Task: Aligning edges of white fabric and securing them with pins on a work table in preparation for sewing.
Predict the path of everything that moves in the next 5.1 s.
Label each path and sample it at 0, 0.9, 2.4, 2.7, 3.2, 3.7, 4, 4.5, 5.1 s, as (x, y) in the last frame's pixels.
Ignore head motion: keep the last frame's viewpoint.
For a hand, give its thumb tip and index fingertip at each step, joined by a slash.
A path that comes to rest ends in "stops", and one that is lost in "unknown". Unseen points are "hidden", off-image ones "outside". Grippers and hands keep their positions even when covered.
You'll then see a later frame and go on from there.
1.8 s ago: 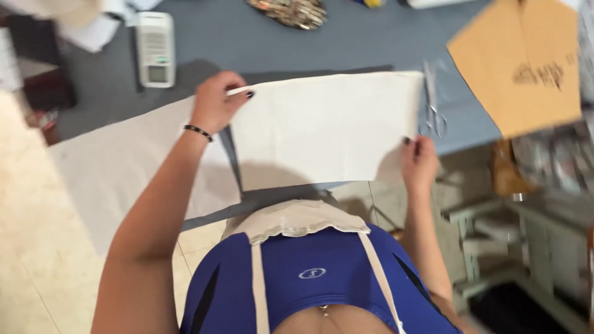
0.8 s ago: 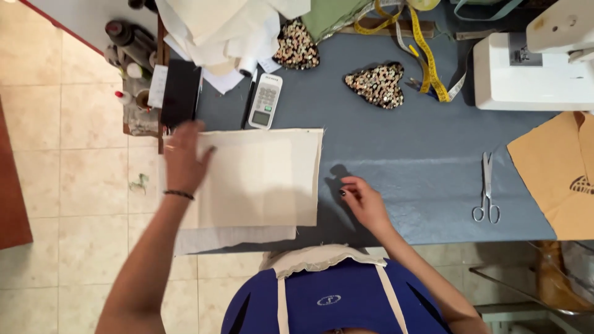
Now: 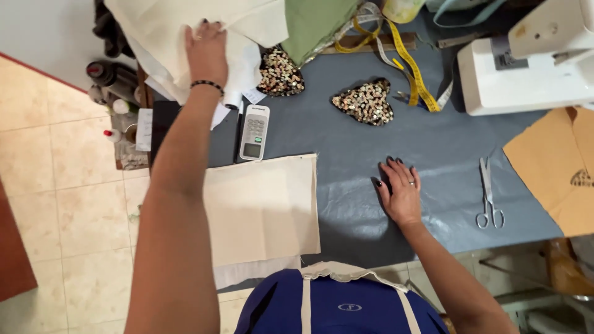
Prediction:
off-white fabric panel: (195, 23) (441, 177) (413, 203) (412, 200) (401, 204) (405, 202) (403, 200) (399, 199) (402, 213)
left hand: (215, 48)/(226, 33) (387, 193)/(425, 143) (350, 253)/(343, 239) (349, 269)/(351, 252) (339, 269)/(342, 256) (346, 271)/(346, 260) (343, 271)/(345, 261) (346, 275)/(348, 262) (346, 297)/(355, 273)
right hand: (380, 182)/(382, 166) (450, 211)/(443, 187) (493, 235)/(495, 227) (492, 245)/(498, 229) (496, 243)/(507, 228) (495, 244)/(502, 230) (497, 246)/(502, 232) (490, 210)/(487, 198) (497, 230)/(486, 221)

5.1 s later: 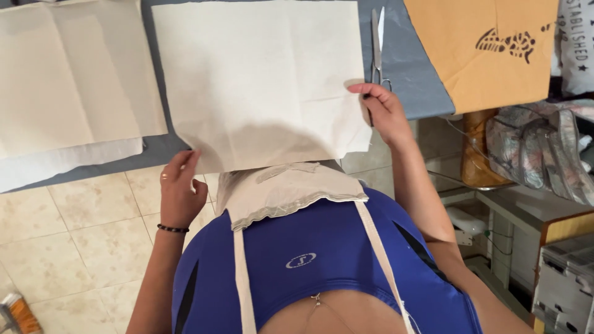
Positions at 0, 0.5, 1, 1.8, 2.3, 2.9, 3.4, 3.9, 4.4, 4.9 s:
off-white fabric panel: (265, 83) (255, 94) (251, 52) stops
left hand: (194, 179)/(198, 151) (89, 137)/(101, 130) outside (274, 127)/(263, 87) (272, 130)/(262, 91) (367, 50)/(369, 11) (371, 54)/outside (371, 53)/outside (371, 29)/outside (331, 62)/(333, 30)
right hand: (368, 99)/(357, 89) (399, 98)/(405, 76) (355, 39)/(361, 39) (313, 141)/(310, 109) (336, 135)/(356, 101) (348, 138)/(361, 106) (353, 136)/(361, 105) (355, 138)/(361, 107) (355, 139)/(361, 107) (351, 145)/(356, 110)

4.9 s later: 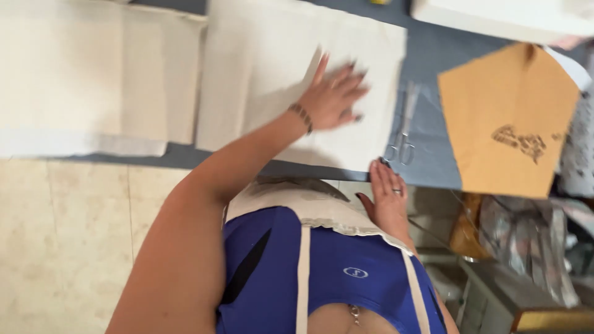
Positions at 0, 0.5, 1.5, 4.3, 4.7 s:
off-white fabric panel: (299, 85) (299, 85) (299, 85) (407, 51) (287, 83)
left hand: (362, 117)/(370, 89) (218, 177)/(216, 154) (203, 150)/(213, 148) outside (205, 127)/(211, 114)
right hand: (359, 193)/(373, 164) (359, 195)/(371, 164) (306, 174)/(307, 156) (432, 100)/(432, 100) (374, 145)/(371, 144)

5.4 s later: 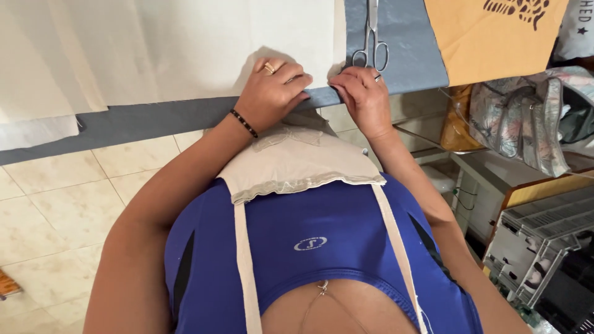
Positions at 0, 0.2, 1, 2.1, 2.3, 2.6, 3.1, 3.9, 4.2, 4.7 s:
off-white fabric panel: (209, 32) (216, 35) (211, 37) (211, 30) (211, 29) (217, 24) (217, 16) (219, 21) (216, 17) outside
left hand: (305, 91)/(306, 82) (308, 82)/(308, 82) (309, 73)/(310, 77) (308, 73)/(293, 74) (287, 75)/(278, 78) (246, 76)/(236, 83) (193, 94)/(178, 92) (139, 92)/(123, 99) (126, 89)/(112, 100) (127, 92)/(108, 98)
right hand: (334, 83)/(333, 79) (330, 90)/(331, 75) (321, 86)/(319, 79) (328, 76)/(341, 77) (329, 76)/(342, 78) (328, 76)/(340, 76) (332, 80)/(341, 80) (337, 78)/(349, 80) stops

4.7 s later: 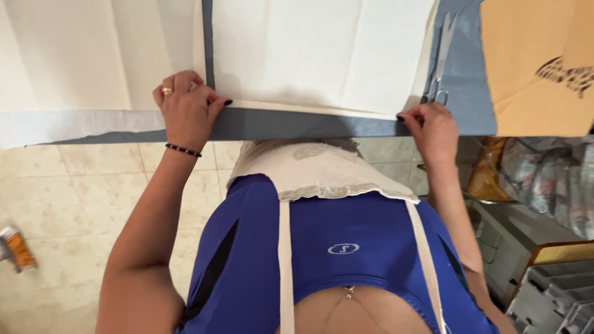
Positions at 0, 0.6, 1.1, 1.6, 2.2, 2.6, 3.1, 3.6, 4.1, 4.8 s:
off-white fabric panel: (317, 39) (317, 25) (304, 39) (288, 42) (293, 53) (293, 52) (292, 56) (296, 59) (295, 65) (303, 65)
left hand: (226, 100)/(210, 103) (232, 92)/(219, 96) (224, 98)/(215, 103) (219, 103)/(208, 107) (224, 100)/(211, 104) (226, 113)/(226, 116) (226, 111)/(226, 113) (224, 110)/(221, 113) (206, 96)/(207, 107) (219, 99)/(204, 105)
right hand: (401, 117)/(410, 117) (410, 113)/(416, 113) (263, 119)/(257, 108) (238, 109)/(242, 109) (233, 105)/(234, 104) (237, 108)/(231, 106) (258, 114)/(245, 115) (243, 119)/(245, 116) (242, 115)/(250, 112) (252, 107)/(259, 110)

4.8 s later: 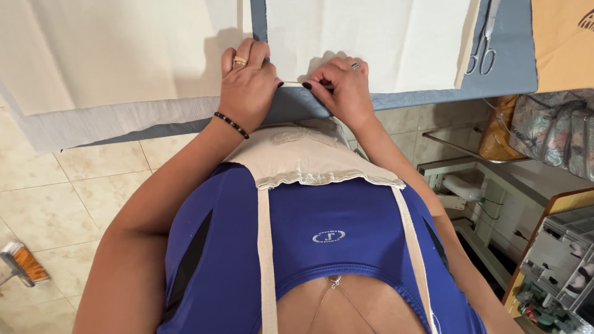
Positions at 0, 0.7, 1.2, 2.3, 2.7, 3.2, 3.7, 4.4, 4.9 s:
off-white fabric panel: (369, 30) (367, 30) (369, 31) (369, 15) (369, 22) (373, 31) (372, 41) (381, 35) (386, 35)
left hand: (275, 76)/(263, 84) (290, 97)/(296, 91) (294, 105)/(308, 84) (311, 107)/(326, 82) (312, 112)/(326, 82) (310, 101)/(328, 84) (359, 85)/(366, 86) (360, 72)/(355, 80) (390, 73)/(384, 80)
right hand: (308, 82)/(316, 85) (304, 80)/(316, 83) (331, 85)/(332, 87) (345, 86)/(346, 85) (354, 90)/(353, 91) (363, 99)/(359, 78) (396, 97)/(402, 79) (440, 75)/(452, 77) (482, 59)/(483, 53)

